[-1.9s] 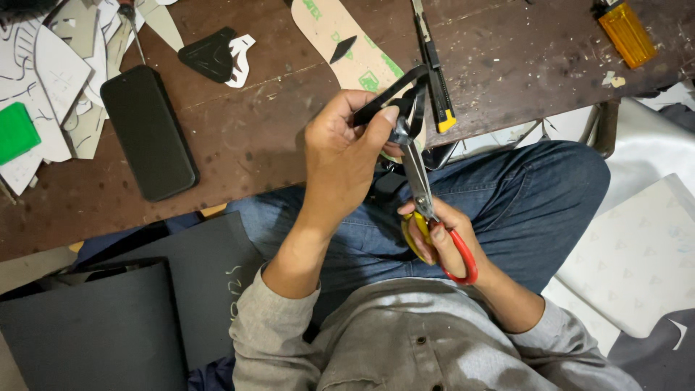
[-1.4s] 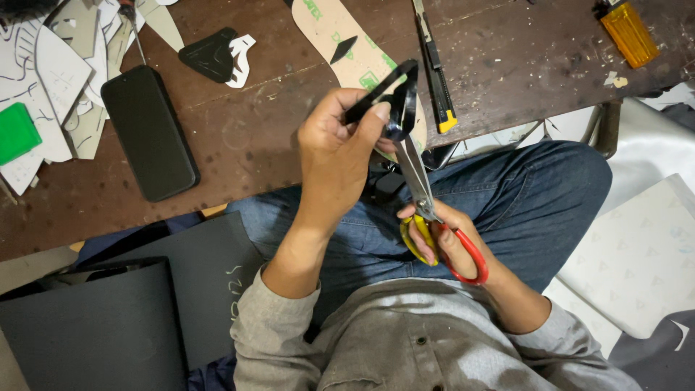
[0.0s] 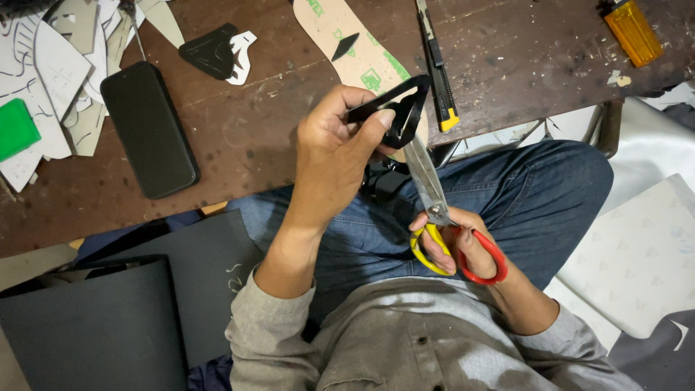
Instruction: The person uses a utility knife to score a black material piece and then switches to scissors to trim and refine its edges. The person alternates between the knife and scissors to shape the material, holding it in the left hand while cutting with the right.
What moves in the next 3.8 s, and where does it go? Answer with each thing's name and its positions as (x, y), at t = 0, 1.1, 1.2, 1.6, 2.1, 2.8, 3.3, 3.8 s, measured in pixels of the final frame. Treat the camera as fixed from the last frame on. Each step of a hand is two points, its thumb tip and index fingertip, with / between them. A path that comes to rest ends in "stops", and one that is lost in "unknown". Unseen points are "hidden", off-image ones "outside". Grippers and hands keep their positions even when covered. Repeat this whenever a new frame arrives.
black material piece with cut-out holes: (401, 112) (404, 114) (404, 115) (402, 111) (414, 121) (425, 123) stops
left hand: (393, 113)/(389, 109) (397, 119)/(392, 114) (396, 118)/(391, 114) (392, 116)/(389, 112) (405, 127)/(401, 126) (414, 132)/(405, 134) (415, 132)/(405, 134) (416, 126)/(413, 126)
right hand: (467, 231)/(410, 224) (437, 231)/(414, 217) (435, 228)/(415, 217) (433, 224)/(414, 216) (451, 223)/(411, 216) (446, 227)/(406, 218) (442, 226)/(405, 218) (433, 228)/(405, 219)

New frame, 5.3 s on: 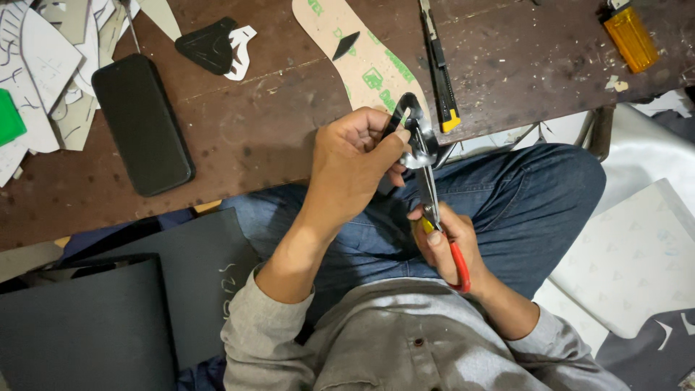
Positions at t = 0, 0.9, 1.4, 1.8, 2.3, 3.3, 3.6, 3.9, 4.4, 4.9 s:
scissors with red and yellow handles: (431, 211) (434, 208) (433, 208) (430, 206) (434, 202) (435, 195) (435, 195) (435, 194) (441, 195) (443, 198)
black material piece with cut-out holes: (414, 131) (423, 151) (422, 153) (424, 159) (431, 160) (434, 155) (432, 154) (431, 156) (433, 162) (436, 172)
left hand: (405, 135)/(409, 136) (417, 150)/(416, 153) (415, 154)/(416, 154) (425, 156)/(422, 151) (428, 165)/(421, 163) (427, 164)/(425, 163) (426, 163)/(423, 162) (429, 162)/(424, 164) (426, 163)/(420, 158) (427, 150)/(422, 141)
right hand: (430, 232)/(410, 220) (437, 227)/(409, 214) (437, 230)/(410, 216) (429, 231)/(399, 201) (431, 225)/(403, 186) (433, 232)/(408, 182) (435, 235)/(404, 187) (436, 238)/(407, 191) (426, 227)/(412, 188) (439, 209)/(428, 202)

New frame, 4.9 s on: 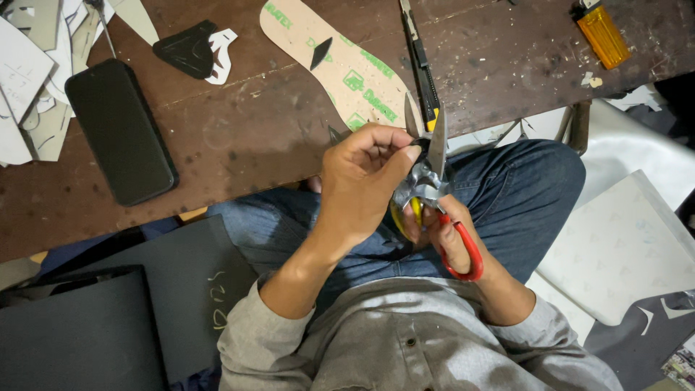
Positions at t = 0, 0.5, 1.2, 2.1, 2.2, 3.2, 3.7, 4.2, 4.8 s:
scissors with red and yellow handles: (431, 195) (432, 196) (436, 193) (427, 204) (426, 204) (425, 206) (422, 203) (420, 204) (423, 198)
black material piece with cut-out holes: (422, 171) (430, 170) (439, 164) (422, 142) (423, 141) (424, 144) (416, 141) (413, 133) (438, 134)
left hand: (413, 149)/(407, 140) (412, 151)/(405, 146) (415, 154)/(410, 151) (391, 128)/(385, 125) (391, 128)/(385, 125) (394, 127)/(392, 125) (388, 126)/(385, 115) (380, 122)/(376, 115) (403, 149)/(398, 143)
right hand: (428, 207)/(416, 201) (436, 223)/(404, 194) (450, 218)/(412, 180) (434, 233)/(400, 207) (431, 235)/(400, 210) (419, 225)/(404, 214) (423, 224)/(396, 202) (421, 234)/(393, 209) (430, 228)/(396, 206)

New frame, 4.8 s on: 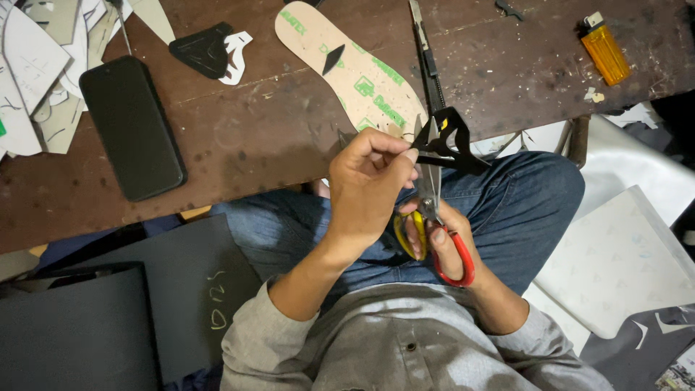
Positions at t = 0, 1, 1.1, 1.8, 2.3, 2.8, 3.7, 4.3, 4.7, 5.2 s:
scissors with red and yellow handles: (429, 204) (424, 216) (423, 215) (422, 212) (419, 211) (419, 212) (421, 210) (423, 212) (445, 219) (488, 191)
black material piece with cut-out holes: (446, 142) (434, 139) (432, 136) (429, 126) (426, 127) (421, 131) (424, 142) (424, 143) (414, 149) (427, 189)
left hand: (411, 155)/(407, 150) (408, 139)/(405, 121) (406, 133)/(401, 121) (404, 131)/(396, 123) (401, 132)/(396, 125) (400, 139)/(395, 139) (399, 155)/(399, 151) (396, 159)/(396, 155) (392, 161)/(387, 160) (417, 209)/(410, 196)
right hand: (435, 233)/(401, 212) (439, 240)/(397, 227) (435, 239)/(396, 224) (435, 233)/(398, 223) (421, 232)/(396, 225) (419, 234)/(396, 216) (421, 234)/(399, 216) (419, 231)/(403, 220) (428, 242)/(417, 226) (433, 220)/(453, 187)

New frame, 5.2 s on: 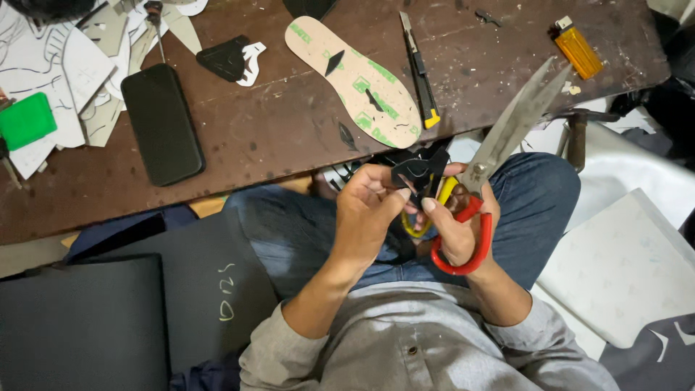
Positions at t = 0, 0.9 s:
scissors with red and yellow handles: (476, 174) (474, 205)
black material piece with cut-out holes: (419, 174) (407, 165)
left hand: (410, 191)/(404, 180) (386, 173)/(398, 170)
right hand: (426, 203)/(444, 173) (448, 216)/(449, 199)

